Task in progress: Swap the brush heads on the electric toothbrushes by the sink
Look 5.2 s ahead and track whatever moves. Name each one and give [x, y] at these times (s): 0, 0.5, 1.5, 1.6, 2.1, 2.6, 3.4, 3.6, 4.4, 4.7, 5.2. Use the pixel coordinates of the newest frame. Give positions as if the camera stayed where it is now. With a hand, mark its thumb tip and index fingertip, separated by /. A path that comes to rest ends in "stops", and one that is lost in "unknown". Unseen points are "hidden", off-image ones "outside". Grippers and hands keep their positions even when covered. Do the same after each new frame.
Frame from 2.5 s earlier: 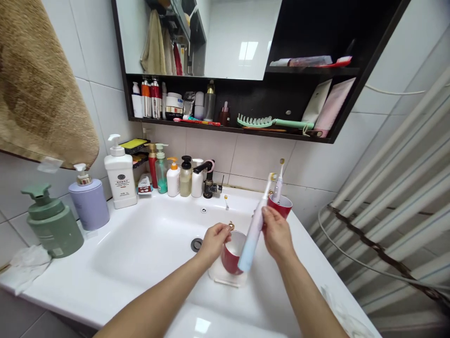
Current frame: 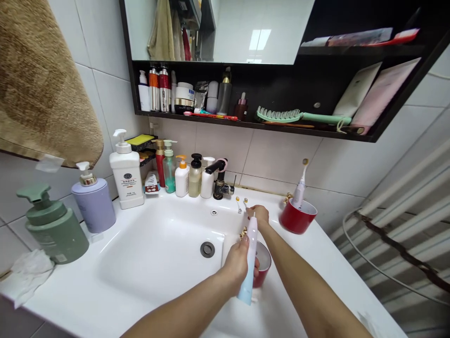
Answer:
pink and blue electric toothbrush handle: [249, 260] [249, 259] [239, 248] [240, 250] [264, 283] [262, 281] [260, 276] [254, 265] [257, 247] [276, 199] [275, 185]
red cup with gold ornament: [260, 265] [260, 265] [260, 265] [260, 265] [260, 265] [260, 265] [260, 265] [260, 265] [262, 273] [276, 225] [278, 204]
white brush head: [238, 204] [238, 204] [234, 200] [239, 197] [290, 216] [287, 212] [287, 210] [276, 200] [263, 206] [282, 169] [278, 162]
left hand: [244, 232]/[255, 250] [245, 232]/[256, 249] [232, 223]/[244, 236] [235, 225]/[247, 240] [263, 250]/[275, 278] [261, 247]/[276, 276] [262, 244]/[272, 273] [258, 236]/[269, 258] [255, 276]/[261, 278] [274, 225]/[275, 224] [275, 206]/[278, 206]
right hand: [248, 211]/[249, 212] [256, 209]/[252, 215] [237, 207]/[233, 205] [239, 206]/[236, 206] [288, 220]/[285, 224] [282, 220]/[280, 227] [281, 218]/[279, 230] [270, 225]/[262, 227] [260, 233]/[254, 228] [281, 201]/[281, 195] [288, 209]/[288, 201]

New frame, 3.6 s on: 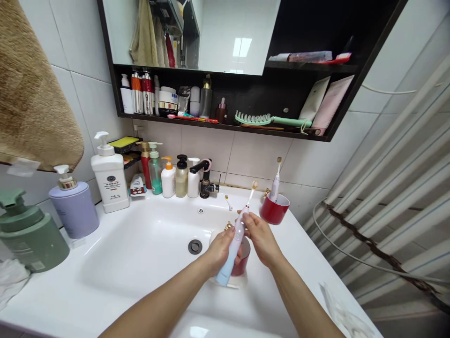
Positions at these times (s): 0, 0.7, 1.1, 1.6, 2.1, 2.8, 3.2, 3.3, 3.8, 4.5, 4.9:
pink and blue electric toothbrush handle: [231, 251] [237, 236] [253, 193] [253, 181] stops
Hello Kitty electric toothbrush handle: [274, 189] [274, 189] [274, 189] [274, 189] [274, 189] [274, 189] [274, 189] [274, 189] [282, 211] [224, 214] [224, 256]
red cup with gold ornament: [240, 258] [240, 258] [252, 215] [256, 199] [249, 199] stops
red cup with gold ornament: [274, 208] [274, 208] [274, 208] [274, 208] [274, 208] [274, 208] [274, 208] [274, 212] [270, 235] [230, 255] [226, 239]
white brush head: [252, 193] [243, 200] [259, 166] [256, 161] stops
white brush head with yellow bristles: [278, 166] [278, 166] [278, 166] [278, 166] [278, 166] [278, 166] [278, 166] [278, 166] [295, 179] [221, 176] [233, 190]
left hand: [235, 225]/[245, 244] [235, 263]/[241, 264] [251, 216]/[253, 215] [254, 200]/[257, 200] [267, 187]/[254, 161] [249, 161]/[270, 197] [244, 198]/[252, 228] [245, 212]/[250, 237] [241, 229]/[240, 234] [228, 214]/[226, 205] [233, 235]/[231, 223]
right hand: [245, 214]/[239, 217] [240, 224]/[234, 220] [257, 194]/[258, 189] [264, 202]/[265, 195] [285, 190]/[302, 170] [329, 177]/[303, 212] [274, 196]/[276, 201] [275, 200]/[279, 200] [272, 234]/[274, 232] [233, 258]/[235, 259] [240, 233]/[238, 224]

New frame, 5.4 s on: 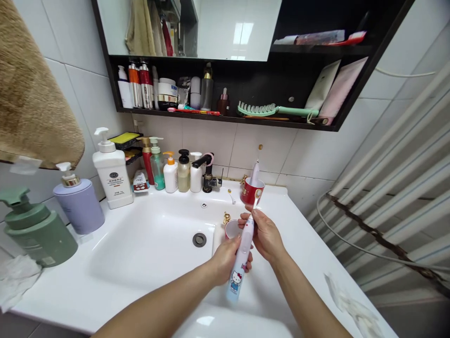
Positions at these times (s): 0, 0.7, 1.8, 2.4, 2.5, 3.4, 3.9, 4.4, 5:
Hello Kitty electric toothbrush handle: [241, 258] [239, 257] [235, 260] [230, 269] [220, 250] [210, 239] [239, 261] [235, 260] [233, 258]
white brush head: [231, 195] [231, 195] [231, 195] [231, 195] [231, 195] [232, 188] [261, 203] [260, 204] [256, 202]
white brush head with yellow bristles: [257, 200] [256, 201] [258, 203] [268, 195] [239, 196] [224, 193] stops
left hand: [239, 229]/[251, 246] [243, 231]/[248, 248] [244, 233]/[249, 252] [243, 235]/[249, 254] [232, 226]/[242, 242] [230, 221]/[239, 237] [245, 237]/[248, 253] [243, 236]/[247, 252] [238, 230]/[249, 250]
right hand: [253, 209]/[248, 208] [252, 212]/[249, 213] [252, 211]/[251, 213] [259, 203]/[258, 204] [241, 200]/[242, 201] [234, 199]/[235, 198] [258, 208]/[259, 214] [255, 210]/[256, 216] [251, 210]/[251, 218]

